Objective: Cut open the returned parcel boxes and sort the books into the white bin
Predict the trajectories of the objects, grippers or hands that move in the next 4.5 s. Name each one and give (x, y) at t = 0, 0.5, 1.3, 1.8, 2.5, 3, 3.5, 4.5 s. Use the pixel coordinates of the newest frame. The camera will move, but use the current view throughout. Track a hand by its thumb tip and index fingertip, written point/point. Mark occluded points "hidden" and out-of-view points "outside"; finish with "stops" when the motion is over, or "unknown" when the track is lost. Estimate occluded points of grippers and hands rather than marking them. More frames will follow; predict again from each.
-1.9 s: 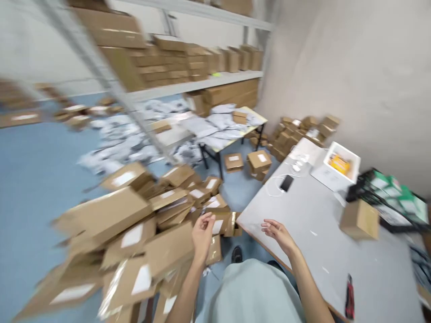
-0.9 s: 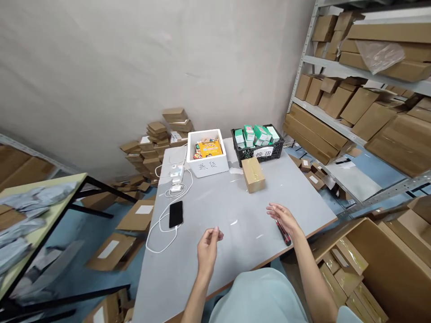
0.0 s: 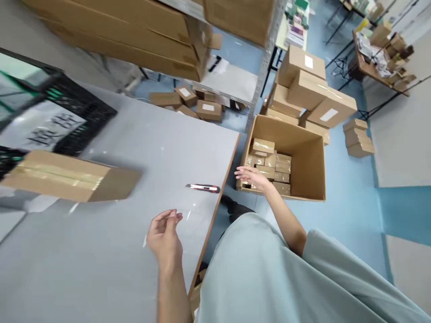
small taped cardboard parcel: (263, 147) (263, 147) (263, 147) (260, 146) (261, 154) (275, 151) (179, 142) (182, 169)
left hand: (176, 212)/(169, 214) (241, 212)/(236, 211) (249, 152)/(244, 146) (245, 146)/(240, 141) (244, 146)/(238, 139) (246, 145)/(243, 136) (248, 144)/(246, 135) (255, 149)/(259, 146)
right hand: (237, 169)/(237, 170) (281, 192)/(279, 191) (273, 167)/(272, 167) (262, 154)/(264, 147) (256, 156)/(260, 147) (272, 156)/(281, 141) (191, 158)/(179, 128) (261, 177)/(261, 167)

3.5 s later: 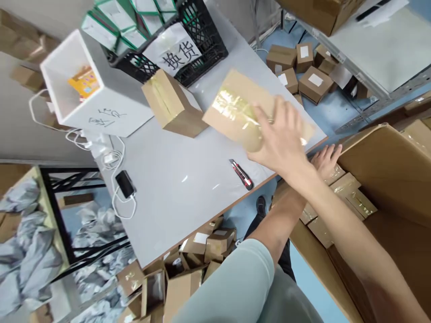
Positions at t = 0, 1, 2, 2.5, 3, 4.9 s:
small taped cardboard parcel: (253, 115) (248, 134) stops
small taped cardboard parcel: (321, 197) (319, 196) hidden (159, 159) (217, 156) (217, 156)
small taped cardboard parcel with white label: (344, 189) (344, 189) (344, 189) (344, 189) (344, 189) (395, 252)
left hand: (332, 166)/(341, 153) (337, 177)/(347, 177) unknown
right hand: (240, 151)/(251, 101) (313, 200)/(323, 189) unknown

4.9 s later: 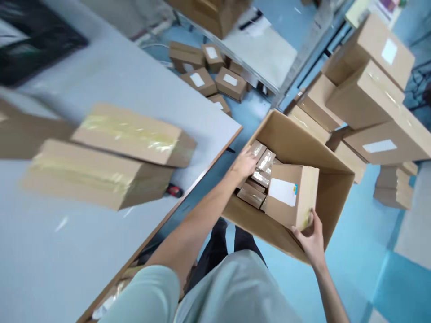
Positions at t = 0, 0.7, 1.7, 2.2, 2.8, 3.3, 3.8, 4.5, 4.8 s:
small taped cardboard parcel with white label: (293, 196) outside (86, 217) stops
small taped cardboard parcel: (251, 195) (251, 195) (251, 195) (253, 194) (256, 189) (253, 192) (252, 194) (276, 214) (172, 272)
left hand: (254, 165)/(258, 169) outside/(37, 298) (250, 200)/(253, 192) (247, 200)/(252, 191) (243, 202)/(250, 190) (245, 199)/(251, 186) (240, 199)/(250, 188) (253, 215)/(273, 199) (147, 322)/outside
right hand: (293, 224)/(310, 209) outside/(23, 291) (265, 211)/(266, 205) (256, 201)/(257, 193) (256, 201)/(255, 192) (253, 202)/(256, 189) (251, 205)/(255, 191) (272, 229)/(276, 206) (215, 277)/(218, 255)

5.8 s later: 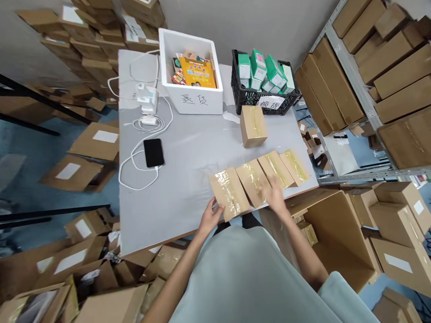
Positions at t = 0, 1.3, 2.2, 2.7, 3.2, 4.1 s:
small taped cardboard parcel: (294, 167) (281, 165) (278, 139) (275, 125) stops
small taped cardboard parcel: (276, 170) (276, 170) (276, 170) (276, 170) (271, 168) (261, 164)
small taped cardboard parcel with white label: (254, 182) (236, 170) stops
small taped cardboard parcel: (229, 193) hidden (207, 172) stops
right hand: (261, 188)/(266, 177) (283, 170)/(283, 169) (273, 147)/(285, 140) (268, 150)/(280, 145) unknown

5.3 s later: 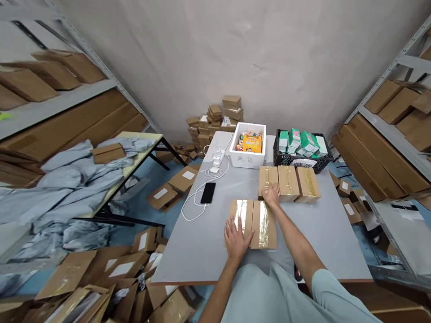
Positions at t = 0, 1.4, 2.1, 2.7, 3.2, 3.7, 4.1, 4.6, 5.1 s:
small taped cardboard parcel with white label: (264, 224) (345, 220) (325, 181) (328, 184) (336, 237) (255, 249) stops
small taped cardboard parcel: (240, 221) (243, 199) (247, 182) (250, 180) stops
left hand: (250, 230)/(239, 218) (250, 207)/(237, 197) (255, 191)/(244, 182) (256, 190)/(245, 184) (239, 240)/(233, 236) (246, 218)/(250, 216) (237, 238)/(239, 232) (237, 239)/(240, 233) (249, 244)/(241, 231)
right hand: (263, 191)/(271, 185) (336, 232)/(350, 219) (319, 192)/(328, 183) (318, 190)/(333, 190) (344, 253)/(352, 252) (274, 274)/(266, 243) (265, 257)/(268, 237) (268, 254)/(269, 237) (272, 251)/(269, 237)

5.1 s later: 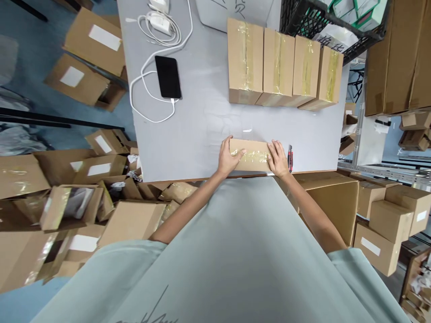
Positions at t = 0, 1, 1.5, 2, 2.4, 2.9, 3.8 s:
small taped cardboard parcel with white label: (250, 155) (254, 156) (250, 149) (241, 141) (239, 141) (235, 144) (237, 163)
left hand: (246, 150)/(233, 135) (224, 157)/(226, 148) (211, 151)/(219, 144) (201, 141)/(213, 142) (202, 143)/(215, 143) (197, 147)/(212, 149) (195, 153)/(208, 154)
right hand: (269, 156)/(267, 143) (281, 165)/(277, 158) (282, 156)/(280, 148) (272, 148)/(263, 143) (264, 151)/(259, 146) (263, 156)/(259, 152) (270, 159)/(263, 157)

